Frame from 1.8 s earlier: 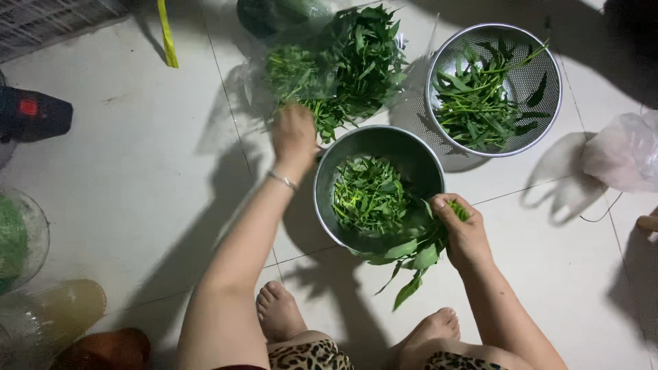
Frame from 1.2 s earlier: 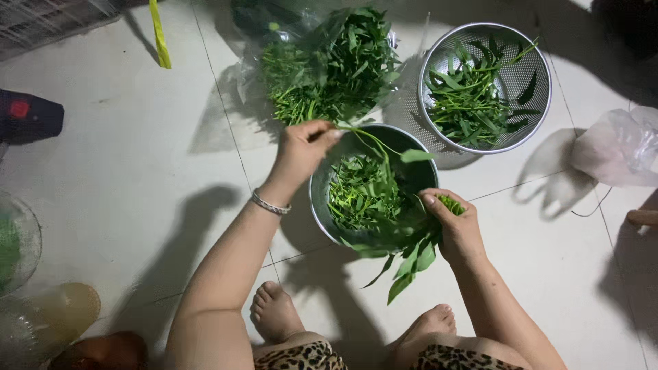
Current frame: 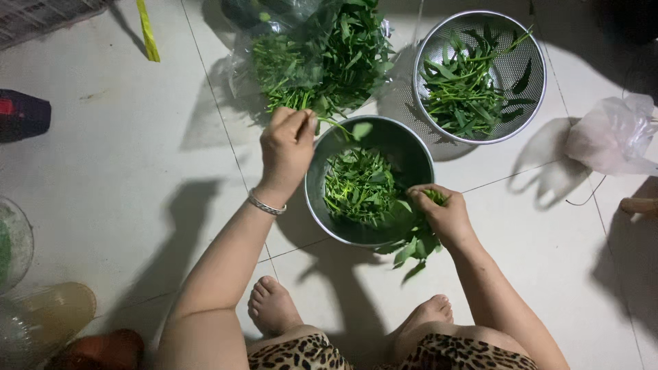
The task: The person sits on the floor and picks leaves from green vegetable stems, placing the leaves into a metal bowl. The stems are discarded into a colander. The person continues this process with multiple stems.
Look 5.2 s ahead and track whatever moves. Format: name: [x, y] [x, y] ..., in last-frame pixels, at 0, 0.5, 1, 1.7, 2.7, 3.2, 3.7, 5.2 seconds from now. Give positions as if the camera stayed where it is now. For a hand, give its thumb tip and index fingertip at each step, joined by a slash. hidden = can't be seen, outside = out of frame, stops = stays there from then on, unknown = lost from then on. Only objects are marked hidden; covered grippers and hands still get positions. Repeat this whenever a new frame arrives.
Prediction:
round metal mesh colander: [479, 77] [479, 77] [479, 77] [479, 77] [504, 146] stops
bunch of leafy green shoots: [419, 231] [410, 234] [405, 221] [499, 139] stops
thin green stem with broad leaves: [338, 126] [410, 204] [397, 198] hidden hidden hidden hidden hidden
leafy water spinach stem: hidden hidden hidden hidden hidden hidden [298, 90] [312, 62]
left hand: [313, 118]/[314, 117] [392, 204]/[392, 201] [391, 189]/[387, 186] [354, 191]/[351, 184] [300, 118]/[297, 121] [277, 110]/[273, 106] [268, 91]/[276, 100] [284, 72]/[286, 82]
right hand: [412, 194]/[409, 188] [389, 204]/[389, 190] [419, 177]/[413, 171] [477, 119]/[481, 113] [445, 162]/[446, 152] [441, 161]/[442, 152] [440, 160]/[437, 152] [421, 163]/[418, 155]

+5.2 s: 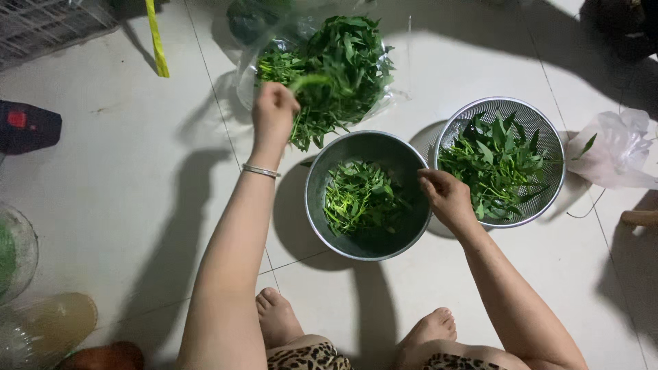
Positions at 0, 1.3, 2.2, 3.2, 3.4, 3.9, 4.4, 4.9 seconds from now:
leafy water spinach stem: [317, 82] [306, 106] [378, 185] [386, 186] [385, 190] [406, 185] [404, 185] [402, 173]
left hand: [290, 92]/[292, 101] [264, 111]/[265, 113] [382, 158]/[383, 152] [389, 172]/[390, 175] [379, 191]/[388, 184] [400, 190]/[401, 186] [396, 186]/[399, 182] [394, 184]/[392, 182]
right hand: [423, 179]/[419, 170] [352, 99]/[350, 90] [412, 170]/[402, 164] [425, 154]/[415, 156] [451, 132]/[436, 129] [431, 138]/[421, 137] [428, 140]/[421, 143] [431, 144]/[424, 145]

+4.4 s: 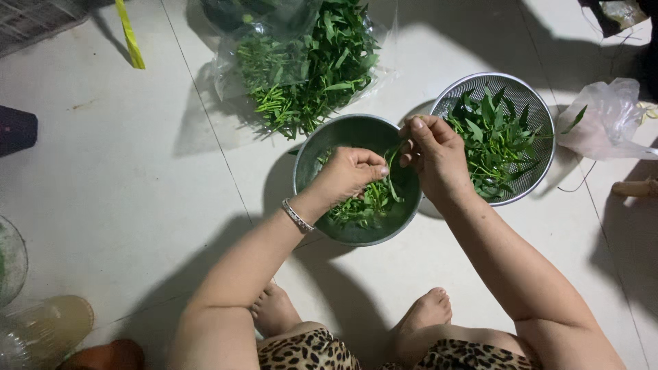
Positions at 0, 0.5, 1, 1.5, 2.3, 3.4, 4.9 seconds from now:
leafy water spinach stem: [392, 168] [389, 155] [385, 164] [378, 182] [409, 191] [393, 175] [401, 181]
left hand: [384, 169]/[386, 165] [382, 167]/[380, 165] [371, 155]/[372, 154] [352, 145]/[351, 143] [345, 170]/[346, 172] [375, 197]/[373, 197] [329, 118]/[336, 116]
right hand: [414, 120]/[407, 123] [416, 123]/[410, 125] [417, 121]/[412, 125] [379, 156]/[374, 155] [406, 141]/[403, 141] [419, 123]/[411, 132] [380, 148]/[379, 140]

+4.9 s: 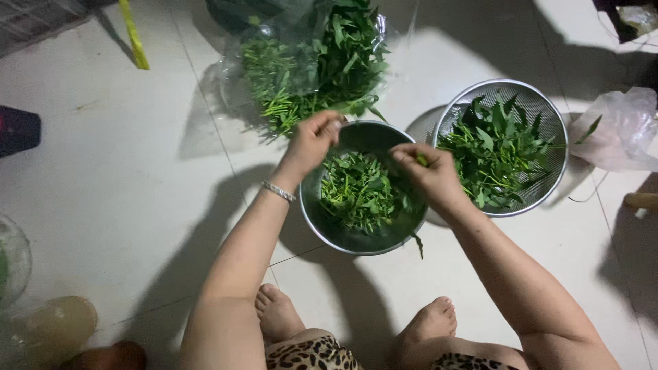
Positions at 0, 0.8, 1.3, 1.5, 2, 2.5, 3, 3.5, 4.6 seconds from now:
leafy water spinach stem: [409, 192] [415, 199] [437, 181] [412, 197] [407, 198] [409, 195] [415, 188] [406, 192] hidden
slender green vegetable stem: [355, 110] [373, 156] [346, 140] [340, 156] [360, 177] hidden hidden hidden hidden
branched green vegetable stem: hidden hidden hidden hidden hidden hidden [313, 111] [305, 100] [357, 151]
left hand: [337, 125]/[344, 123] [355, 167]/[358, 158] [333, 160]/[333, 158] [328, 152]/[326, 152] [358, 180]/[352, 182] [325, 134]/[328, 132] [316, 135]/[310, 136] [296, 122]/[295, 119] [325, 159]/[325, 164]
right hand: [388, 157]/[387, 149] [396, 164]/[393, 156] [437, 131]/[434, 130] [393, 179]/[389, 168] [362, 190]/[362, 185] [416, 139]/[408, 159] [410, 148]/[407, 163] [396, 150]/[395, 166] [398, 159]/[396, 160]

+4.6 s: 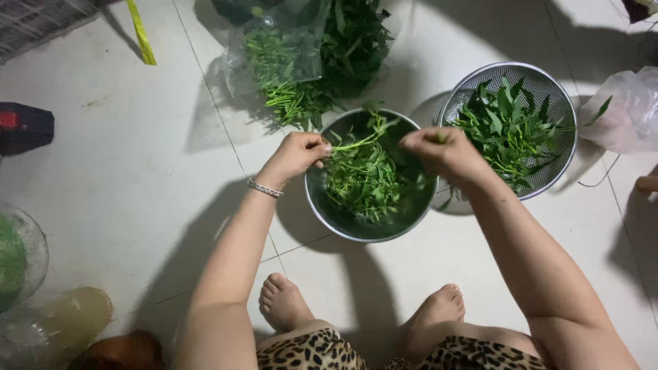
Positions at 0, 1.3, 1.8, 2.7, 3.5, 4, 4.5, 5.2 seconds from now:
branched green vegetable stem: [362, 139] [371, 138] [368, 140] [353, 133] [369, 153] [357, 139] [364, 129] [361, 145]
left hand: [330, 148]/[330, 153] [341, 150]/[341, 144] [341, 140]/[340, 139] [327, 133]/[328, 139] [362, 151]/[363, 159] [314, 122]/[316, 130] [324, 124]/[325, 134] [325, 125]/[327, 133]
right hand: [402, 143]/[400, 144] [402, 149]/[404, 140] [403, 154]/[404, 146] [402, 164]/[401, 158] [381, 165]/[373, 158] [404, 145]/[404, 149] [398, 145]/[398, 157] [393, 153]/[390, 156]

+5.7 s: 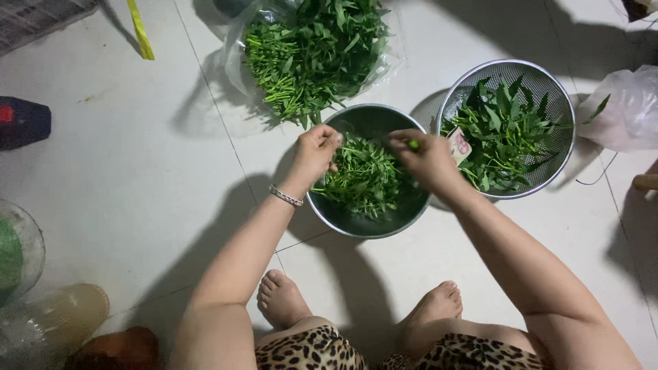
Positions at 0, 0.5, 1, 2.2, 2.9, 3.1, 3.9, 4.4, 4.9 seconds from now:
branched green vegetable stem: [355, 144] [366, 153] hidden hidden hidden hidden hidden hidden hidden
curved green vegetable stem: hidden hidden [373, 175] [369, 135] [374, 137] [369, 143] [367, 149] [365, 169] [391, 179]
left hand: [338, 136]/[339, 140] [361, 146]/[358, 144] [334, 186]/[333, 185] [336, 147]/[339, 150] [336, 150]/[339, 156] [340, 152]/[341, 158] [335, 159]/[330, 163] [358, 174]/[353, 168] [368, 182]/[357, 183]
right hand: [390, 150]/[386, 140] [370, 165]/[367, 161] [432, 117]/[422, 132] [405, 143]/[407, 146] [409, 138]/[411, 134] [393, 145]/[392, 138] [420, 124]/[423, 120] [371, 169]/[370, 161] [399, 149]/[393, 144]

